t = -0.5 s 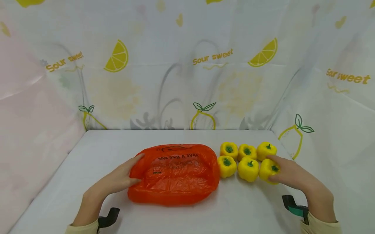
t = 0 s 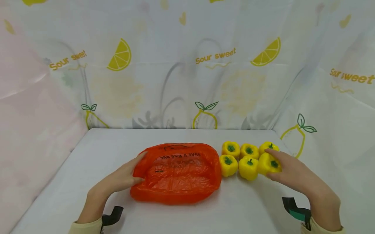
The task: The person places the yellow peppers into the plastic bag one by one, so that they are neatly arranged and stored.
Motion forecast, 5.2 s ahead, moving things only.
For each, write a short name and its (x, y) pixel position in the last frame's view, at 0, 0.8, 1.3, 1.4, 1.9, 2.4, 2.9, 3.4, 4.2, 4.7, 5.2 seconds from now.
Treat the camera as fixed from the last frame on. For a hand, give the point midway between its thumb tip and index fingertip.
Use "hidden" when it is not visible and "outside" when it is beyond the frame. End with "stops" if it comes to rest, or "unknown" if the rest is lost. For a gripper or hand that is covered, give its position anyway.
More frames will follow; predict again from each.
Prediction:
yellow bell pepper: (270, 164) (240, 157) (206, 162) (201, 164) (183, 163) (167, 161) (162, 161) stops
right hand: (262, 164) (234, 157) (202, 161) (196, 163) (178, 162) (162, 160) (157, 160) (157, 160) (174, 154) (189, 149) (213, 147)

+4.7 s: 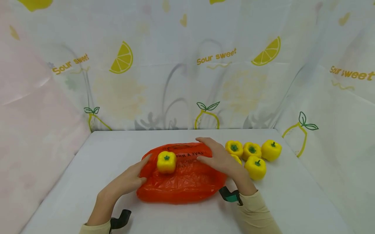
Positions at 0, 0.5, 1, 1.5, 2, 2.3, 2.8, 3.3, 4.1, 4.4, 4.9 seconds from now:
yellow bell pepper: (255, 168) (255, 168) (255, 168) (255, 168) (254, 167) (253, 165) (251, 158) (235, 149) (201, 154) (190, 158) (184, 161)
right hand: (193, 149) (216, 146) (238, 153) (251, 163) (249, 166) (249, 163) (247, 156) (231, 148) (197, 153) (185, 157) (180, 160)

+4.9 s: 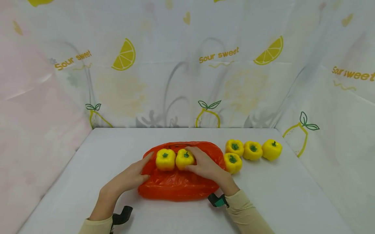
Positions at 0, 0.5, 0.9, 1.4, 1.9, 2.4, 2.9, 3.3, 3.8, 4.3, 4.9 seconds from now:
yellow bell pepper: (233, 162) (233, 162) (233, 162) (233, 162) (233, 162) (233, 162) (233, 165) (233, 165) (234, 157) (228, 150) (211, 149)
right hand: (181, 158) (183, 157) (187, 155) (202, 149) (217, 149) (227, 157) (228, 163) (227, 165) (230, 156) (225, 149) (210, 148)

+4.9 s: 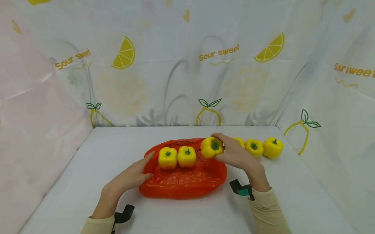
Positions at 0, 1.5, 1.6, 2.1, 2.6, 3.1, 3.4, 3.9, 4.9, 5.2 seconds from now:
yellow bell pepper: (212, 148) (204, 155) stops
yellow bell pepper: (239, 142) (239, 142) (239, 142) (239, 142) (239, 142) (233, 147) (232, 148) (230, 149) (222, 144) (209, 154)
right hand: (210, 147) (202, 153) (203, 151) (210, 144) (227, 140) (229, 146) (226, 147) (225, 149) (217, 143) (203, 154)

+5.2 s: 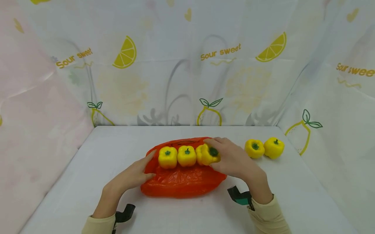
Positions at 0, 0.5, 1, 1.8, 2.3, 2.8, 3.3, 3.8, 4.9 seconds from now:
yellow bell pepper: (210, 154) (190, 172) (178, 177) (171, 177) stops
yellow bell pepper: (254, 148) (254, 148) (254, 148) (254, 148) (254, 148) (254, 148) (254, 148) (254, 148) (247, 150)
right hand: (204, 153) (184, 173) (171, 179) (166, 180) (165, 177) (175, 168) (200, 148) (230, 139) (242, 149)

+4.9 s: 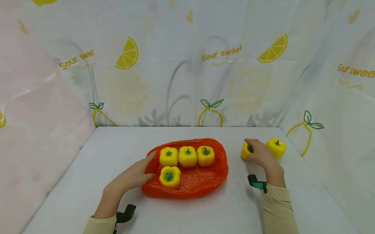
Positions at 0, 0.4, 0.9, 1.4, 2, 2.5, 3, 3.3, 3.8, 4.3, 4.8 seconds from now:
yellow bell pepper: (248, 151) (245, 151) (241, 145) (234, 143) (209, 156) (195, 172) (194, 176) stops
right hand: (243, 150) (242, 150) (239, 143) (229, 142) (204, 156) (189, 173) (191, 177) (187, 176) (195, 166) (219, 146) (248, 136)

